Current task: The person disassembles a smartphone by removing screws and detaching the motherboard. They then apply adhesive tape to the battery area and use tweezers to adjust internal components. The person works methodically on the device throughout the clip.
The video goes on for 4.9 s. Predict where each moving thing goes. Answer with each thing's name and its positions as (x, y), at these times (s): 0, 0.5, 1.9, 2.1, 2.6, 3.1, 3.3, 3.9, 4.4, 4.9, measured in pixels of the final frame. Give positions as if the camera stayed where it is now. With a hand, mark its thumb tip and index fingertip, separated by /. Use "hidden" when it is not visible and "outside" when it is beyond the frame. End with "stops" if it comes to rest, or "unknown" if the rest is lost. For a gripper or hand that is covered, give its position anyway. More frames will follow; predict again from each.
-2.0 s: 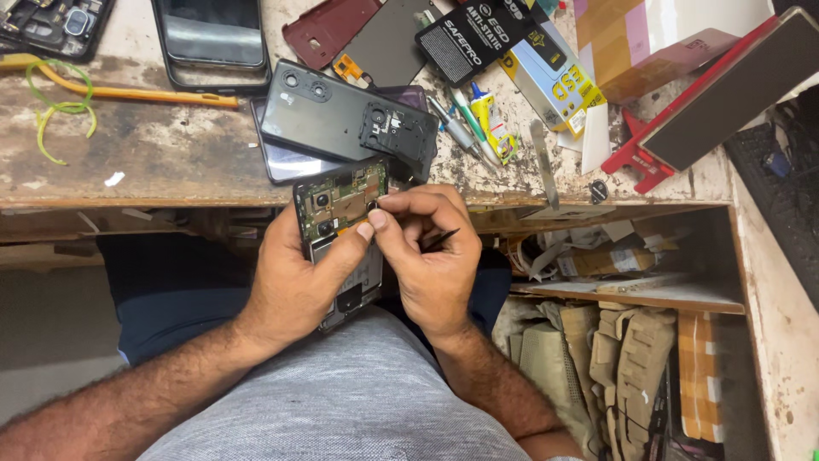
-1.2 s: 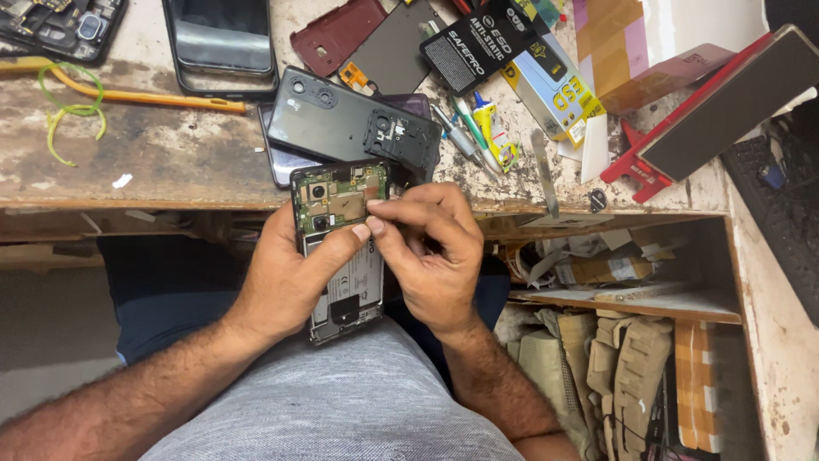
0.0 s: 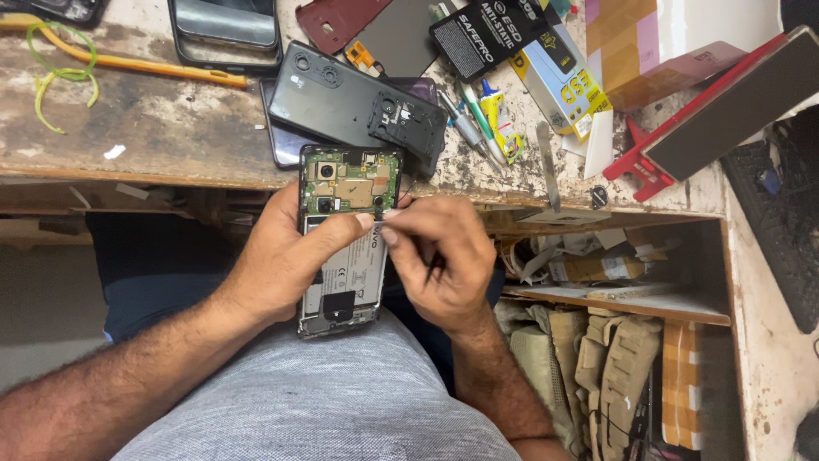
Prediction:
opened Vivo smartphone chassis: (346, 241) (329, 241) (318, 232) (315, 255) (325, 240) (329, 233) (337, 233) (371, 234) (357, 203) (359, 188)
green phone motherboard: (349, 182) (336, 181) (333, 187) (337, 195) (360, 203) (388, 188) (404, 162) (412, 90) (394, 90) (399, 92)
black tweezers: hidden hidden (374, 192) (413, 211) (426, 210) (453, 186) (463, 177) (463, 101) (437, 92) (436, 98)
left hand: (360, 221)/(376, 193) (347, 219)/(369, 184) (341, 222)/(349, 183) (337, 234)/(355, 201) (339, 221)/(358, 193) (351, 216)/(370, 188) (353, 213)/(376, 188) (384, 240)/(401, 208) (362, 209)/(376, 170) (354, 173)/(383, 157)
right hand: (388, 231)/(402, 215) (451, 205)/(451, 190) (395, 212)/(392, 191) (395, 217)/(393, 202) (384, 219)/(392, 180) (393, 190)/(398, 181) (422, 170)/(426, 161) (426, 91)/(433, 76) (411, 94)/(423, 76) (407, 97)/(419, 84)

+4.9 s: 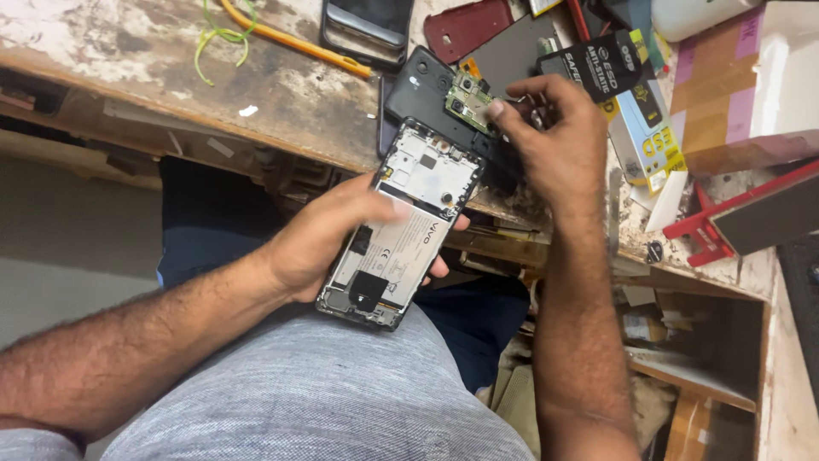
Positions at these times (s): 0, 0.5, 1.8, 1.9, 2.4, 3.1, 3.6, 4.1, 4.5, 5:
opened Vivo smartphone chassis: (401, 225) (397, 200) (411, 199) (409, 200) (408, 201) (420, 162) (426, 183) (426, 187) (424, 195) (418, 201)
black tweezers: (535, 117) hidden hidden hidden hidden hidden (503, 186) (502, 185) hidden hidden
left hand: (400, 202)/(446, 184) (361, 126)/(443, 158) (413, 146)/(456, 167) (414, 152)/(452, 174) (415, 157)/(445, 190) (411, 161)/(438, 131) (413, 179)/(438, 155) (414, 183)/(433, 160) (413, 190)/(447, 160) (409, 196)/(446, 170)
right hand: (494, 107)/(514, 93) (497, 156)/(506, 144) (463, 154)/(471, 136) (457, 157)/(460, 134) (459, 154)/(456, 148) (480, 161)/(482, 153) (477, 175)/(469, 160) (481, 176)/(473, 165) (477, 184)/(468, 174) (470, 189)/(461, 178)

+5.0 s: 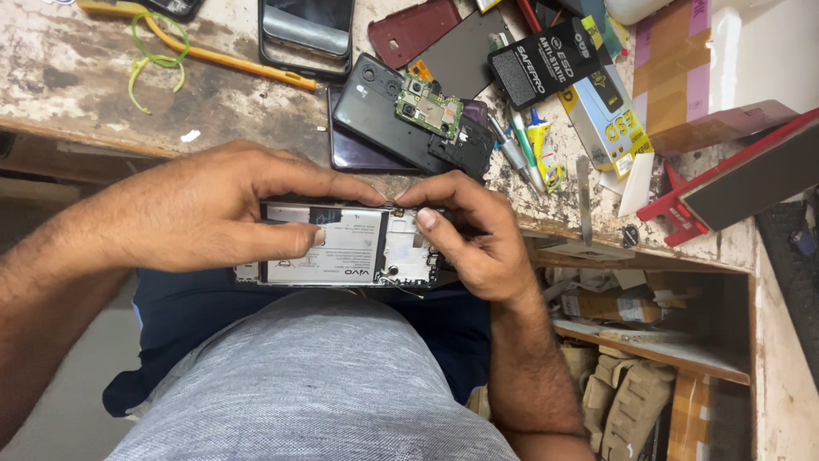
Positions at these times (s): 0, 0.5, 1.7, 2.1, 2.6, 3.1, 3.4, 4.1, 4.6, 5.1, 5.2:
opened Vivo smartphone chassis: (340, 245) (342, 244) (311, 131) (309, 126) (312, 128) (309, 126) (310, 130) (290, 130) (290, 136) stops
left hand: (320, 240)/(378, 192) (319, 242)/(377, 192) (286, 140)/(320, 82) (291, 137)/(322, 79) (290, 140)/(320, 85) (288, 138)/(318, 81) (288, 142)/(323, 87) (269, 137)/(305, 84) (260, 142)/(310, 87) (258, 139)/(299, 85) (259, 140)/(304, 83)
right hand: (425, 216)/(409, 200) (424, 208)/(413, 190) (380, 117)/(388, 101) (380, 122)/(388, 111) (375, 118)/(383, 110) (372, 115)/(378, 105) (374, 107)/(381, 84) (338, 90)/(344, 77) (343, 94)/(342, 78) (325, 97)/(318, 76) (329, 93)/(325, 78)

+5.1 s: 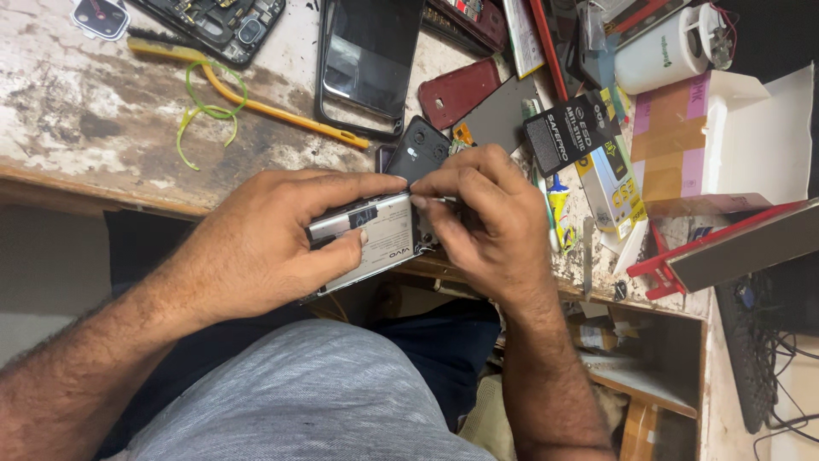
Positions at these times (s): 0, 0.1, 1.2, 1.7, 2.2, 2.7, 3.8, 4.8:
opened Vivo smartphone chassis: (379, 234) (379, 235) (374, 229) (373, 228) (372, 224) (369, 222) (363, 210) (341, 193)
black tweezers: hidden hidden (429, 192) (429, 192) (432, 192) (424, 191) (487, 142) (486, 127)
left hand: (355, 241)/(396, 184) (355, 241)/(399, 181) (348, 232)/(392, 177) (346, 230)/(389, 178) (341, 224)/(385, 170) (342, 219)/(386, 164) (339, 205)/(383, 154) (333, 193)/(372, 136)
right hand: (422, 200)/(425, 184) (425, 194)/(428, 185) (421, 185)/(426, 171) (428, 186)/(429, 174) (414, 175)/(424, 161) (407, 178)/(409, 167) (499, 141)/(507, 142) (483, 125)/(494, 119)

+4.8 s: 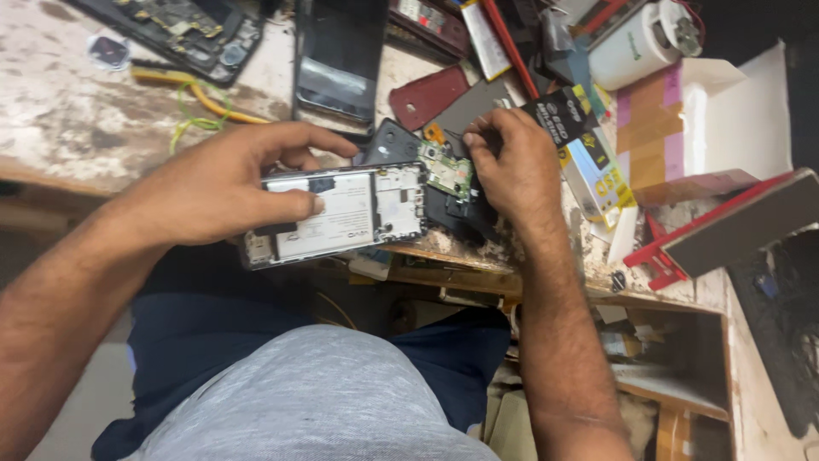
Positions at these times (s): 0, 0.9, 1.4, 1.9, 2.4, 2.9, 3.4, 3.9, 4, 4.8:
opened Vivo smartphone chassis: (335, 213) (291, 137) (274, 112) (276, 115) (278, 117) (301, 114) stops
black tweezers: (471, 138) (517, 185) (533, 217) (530, 226) (522, 237) (528, 228) (527, 261) stops
left hand: (315, 209)/(352, 153) (267, 130)/(289, 93) (246, 101)/(264, 63) (273, 173)/(249, 56) (264, 169)/(238, 67) (112, 134)/(75, 81) outside outside outside outside
right hand: (467, 137)/(478, 130) (530, 156)/(534, 150) (558, 203)/(546, 187) (516, 213)/(524, 191) (506, 222)/(508, 202) (512, 228)/(520, 210) (393, 305)/(389, 307) (278, 405)/(270, 395) (272, 404)/(266, 394) (238, 381)/(237, 363)

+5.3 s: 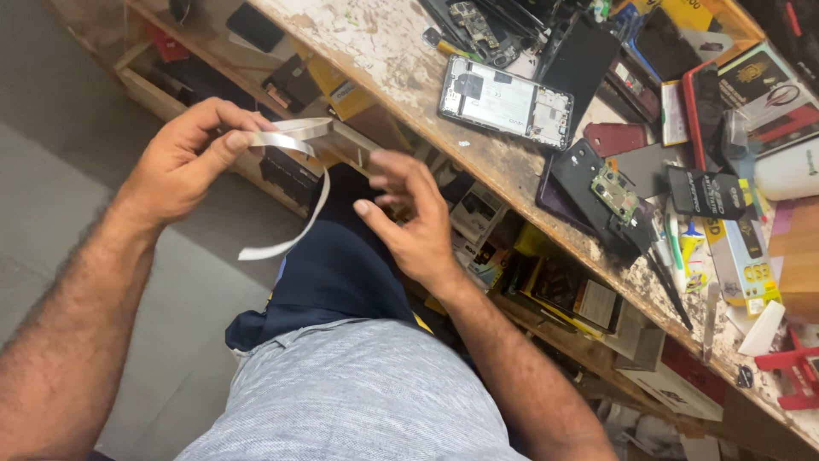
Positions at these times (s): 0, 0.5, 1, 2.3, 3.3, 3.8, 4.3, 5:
silver adhesive tape roll: (288, 131) (347, 206) (405, 225) (432, 221) (447, 256) (421, 271) (404, 252) (406, 219)
left hand: (264, 123)/(277, 121) (328, 195)/(339, 193) (367, 203)/(383, 194) (380, 179)/(376, 215) (427, 256)/(413, 271) (423, 283)/(411, 282) (383, 240)/(389, 255) (414, 259)/(409, 246)
right hand: (361, 206)/(374, 159) (364, 215)/(364, 201) (438, 238)/(449, 221) (474, 252)/(490, 245) (464, 274)/(482, 267) (434, 289)/(443, 281) (425, 267)/(437, 259) (432, 259)/(445, 244)

